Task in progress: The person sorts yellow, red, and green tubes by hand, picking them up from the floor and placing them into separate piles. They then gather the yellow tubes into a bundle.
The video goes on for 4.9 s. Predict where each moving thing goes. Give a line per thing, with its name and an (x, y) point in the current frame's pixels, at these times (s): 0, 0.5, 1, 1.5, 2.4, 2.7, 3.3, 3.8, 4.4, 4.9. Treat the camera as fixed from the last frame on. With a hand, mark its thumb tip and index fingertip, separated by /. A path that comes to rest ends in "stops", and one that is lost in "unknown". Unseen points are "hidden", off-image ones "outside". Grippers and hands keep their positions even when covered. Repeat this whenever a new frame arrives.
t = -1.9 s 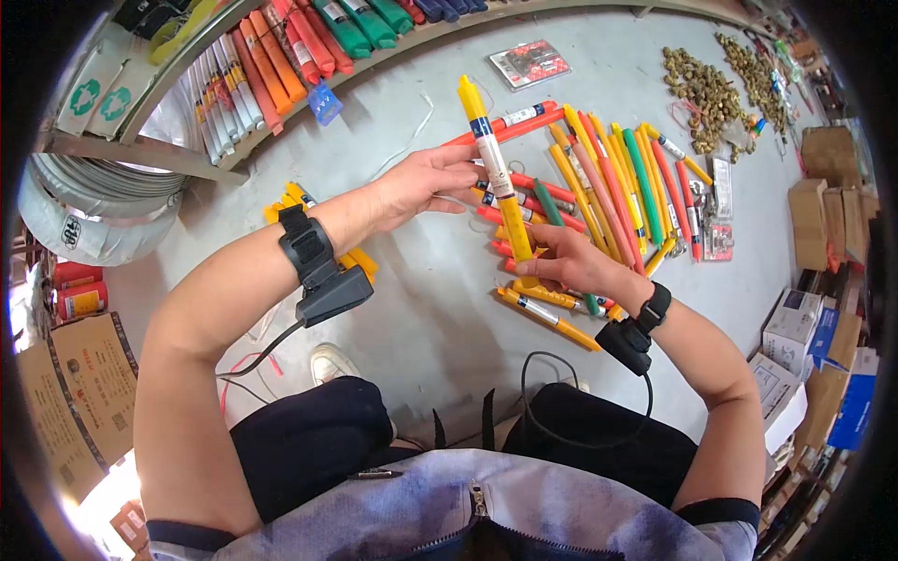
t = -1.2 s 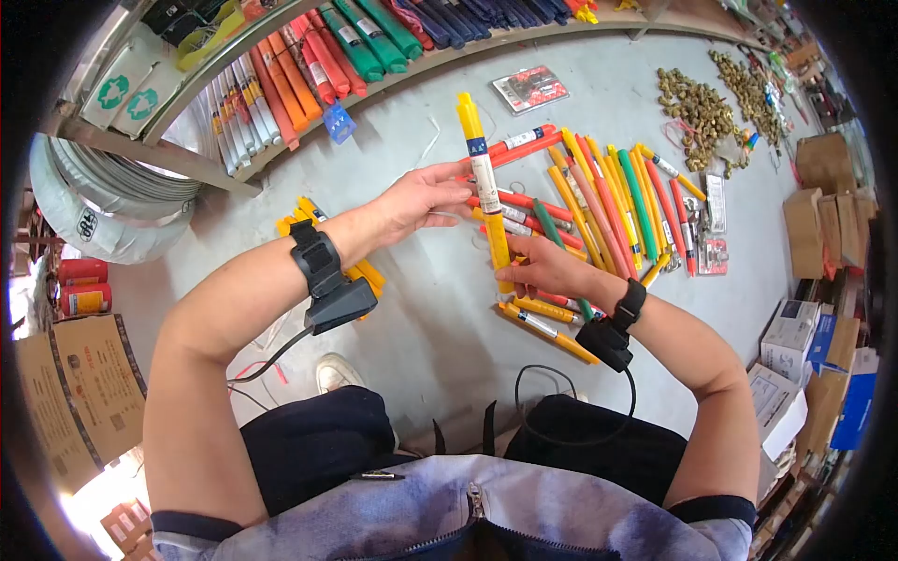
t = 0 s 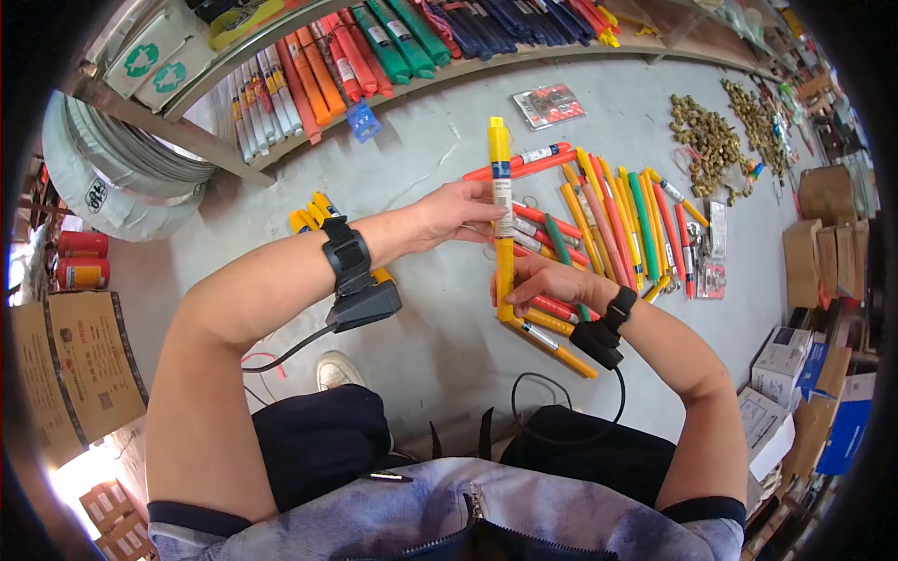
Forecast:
yellow tube with label: (502, 216) (483, 222) (378, 257) (301, 207) (333, 206) (331, 210) (329, 215) (325, 220) (308, 203) (341, 242)
left hand: (506, 211)/(514, 202) (460, 205)/(471, 201) (317, 214)/(323, 196) (322, 206)/(343, 187) (326, 180)/(348, 173) (327, 184)/(346, 179) (338, 191)/(352, 180) (318, 184)/(319, 167) (334, 193)/(337, 183) (307, 260)/(309, 256)
right hand: (510, 297)/(498, 295) (482, 302)/(480, 301) (470, 253)/(470, 242) (368, 223)/(370, 212) (380, 266)/(371, 265) (379, 266)/(369, 267) (372, 276)/(366, 283) (375, 264)/(367, 266) (351, 210)/(361, 220) (354, 259)/(373, 254)

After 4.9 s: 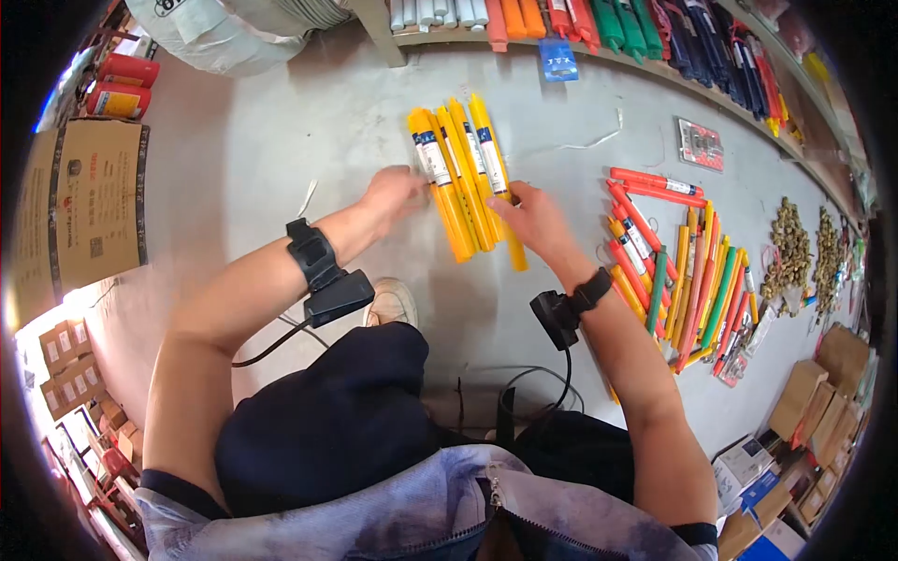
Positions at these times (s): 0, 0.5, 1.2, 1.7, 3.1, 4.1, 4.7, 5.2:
yellow tube with label: (498, 180) (472, 166) (473, 162) (502, 187) hidden hidden hidden hidden
green tube with worn label: (657, 292) (657, 292) (657, 292) (657, 292) (673, 315) (673, 301) (669, 296) (691, 298)
green tube cap: hidden hidden hidden hidden (683, 255) (691, 235) (683, 226) (687, 212)
bunch of yellow tubes: (455, 180) (446, 179) (446, 175) (587, 272) stops
left hand: (431, 173)/(425, 167) (440, 196)/(444, 185) (437, 197)/(440, 183) (510, 144)/(514, 151) (684, 271)/(679, 278) (692, 264)/(672, 265) (687, 251)/(674, 254) (714, 219)/(700, 232)
right hand: (493, 201)/(510, 203) (465, 194)/(483, 188) (471, 195)/(478, 190) (667, 215)/(667, 211) (659, 357)/(641, 338) (649, 350)/(635, 343) (642, 343)/(634, 334) (692, 302)/(669, 308)

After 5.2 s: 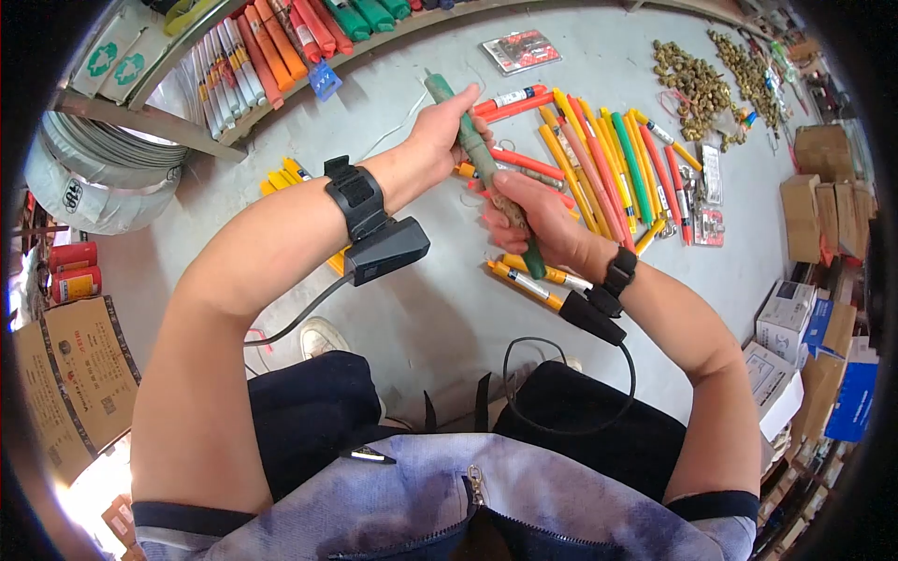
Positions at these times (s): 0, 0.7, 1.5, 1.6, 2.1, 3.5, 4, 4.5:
green tube with worn label: (487, 173) (553, 74) (586, 137) (605, 140) (578, 126) (599, 149) (575, 126) (550, 133)
green tube cap: (450, 109) (499, 15) outside (382, 6) (479, 88) (391, 34) (468, 74) (422, 29)
left hand: (484, 92)/(481, 114) outside outside outside (523, 34)/(526, 50) outside (489, 9)/(496, 29) outside
right hand: (503, 176)/(489, 199) (574, 109)/(585, 108) (609, 162)/(596, 169) (617, 153)/(602, 160) (587, 134)/(577, 141) (602, 164)/(599, 148) (578, 143)/(580, 129) (564, 157)/(564, 140)

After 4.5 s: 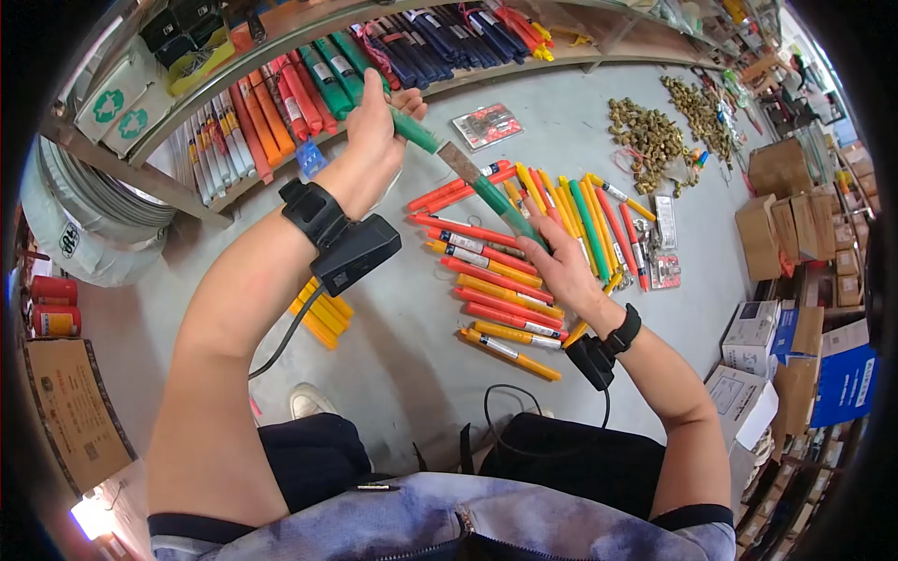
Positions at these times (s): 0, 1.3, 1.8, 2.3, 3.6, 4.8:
green tube with worn label: (515, 220) (486, 196) (482, 193) (509, 232) (502, 218) (646, 307)
green tube cap: (407, 126) (429, 146) (430, 151) (467, 176) (476, 170) (651, 282)
left hand: (375, 72)/(388, 96) (410, 95)/(424, 120) (420, 99)/(424, 121) (447, 94)/(444, 120) (376, 128)/(380, 139) (417, 243)/(408, 245)
right hand: (527, 242)/(528, 225) (522, 243)/(524, 228) (523, 241)/(520, 235) (524, 229)/(504, 250) (513, 246)/(512, 262) (637, 332)/(638, 341)

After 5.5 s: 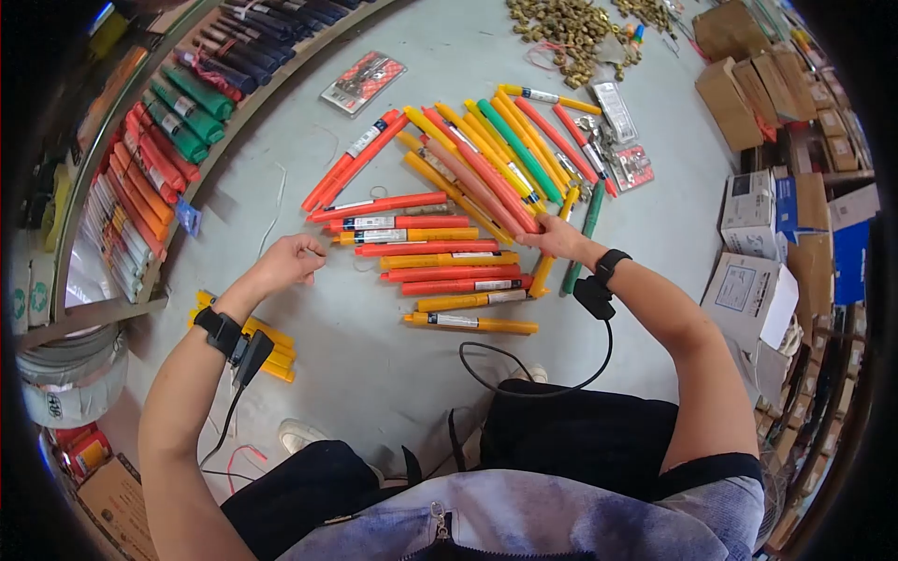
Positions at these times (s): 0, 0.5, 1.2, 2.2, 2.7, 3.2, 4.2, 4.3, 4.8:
green tube with worn label: (585, 234) (585, 234) (583, 239) (362, 244) (239, 370) (241, 382) stops
green tube cap: (596, 201) (596, 201) (587, 205) (299, 214) (187, 371) (193, 378) (197, 374) (195, 377) (188, 383)
faded red tube: (483, 184) (444, 215) stops
white plastic string: (267, 236) (267, 236) hidden (242, 298) (233, 304) stops
left hand: (323, 263)/(324, 260) (279, 281)/(273, 290) (216, 293)/(213, 300) (243, 399)/(245, 394) (217, 385)/(228, 367) (219, 374)/(233, 376) (215, 368)/(229, 371) (214, 369)/(228, 371) (207, 374)/(223, 364)
right hand: (523, 236)/(535, 235) (544, 216)/(558, 213) (574, 258)/(579, 263) (381, 299)/(374, 278) (272, 394)/(271, 380) (217, 461)/(212, 441) (301, 449)/(306, 429) (235, 444)/(235, 426) (264, 401)/(273, 385)

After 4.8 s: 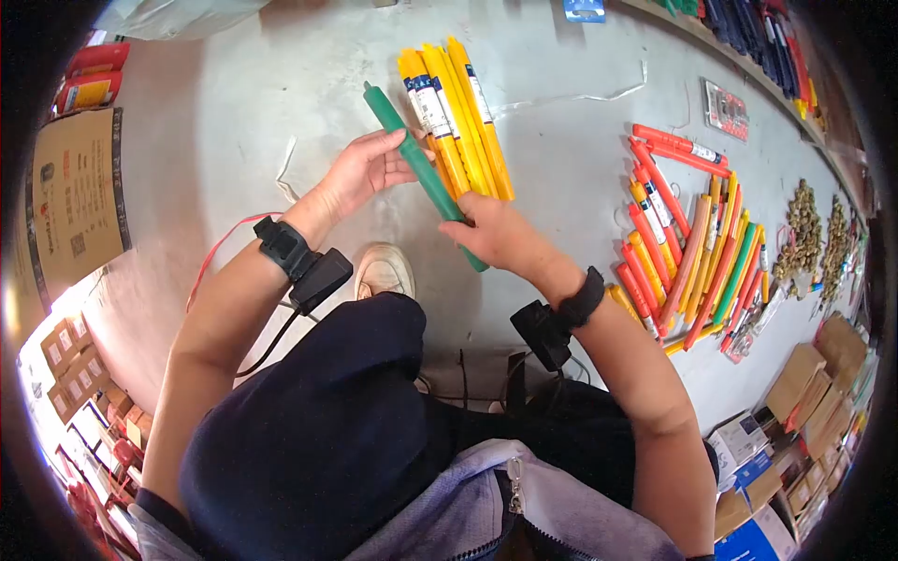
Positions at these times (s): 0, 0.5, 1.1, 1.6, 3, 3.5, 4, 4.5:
green tube with worn label: (425, 174) (426, 170) (415, 166) (420, 151) (422, 143) (425, 151) stops
green tube cap: (386, 114) (402, 115) (394, 110) (399, 98) (404, 94) stops
white plastic string: (516, 105) (516, 105) (516, 105) (514, 106) (540, 106) (554, 102) (580, 98) (578, 104)
left hand: (401, 126)/(424, 135) (423, 157)/(424, 158) (416, 151)/(414, 152) (425, 144)/(416, 142) (398, 124)/(388, 133) (398, 142)/(392, 146) (419, 138)/(411, 143) (423, 139)/(416, 147)
right hand: (445, 228)/(466, 221) (435, 225)/(459, 215) (437, 237)/(457, 234) (445, 237)/(465, 235) (459, 233)/(470, 239) (466, 237)/(477, 238) (469, 238)/(482, 240) (472, 243)/(481, 244)

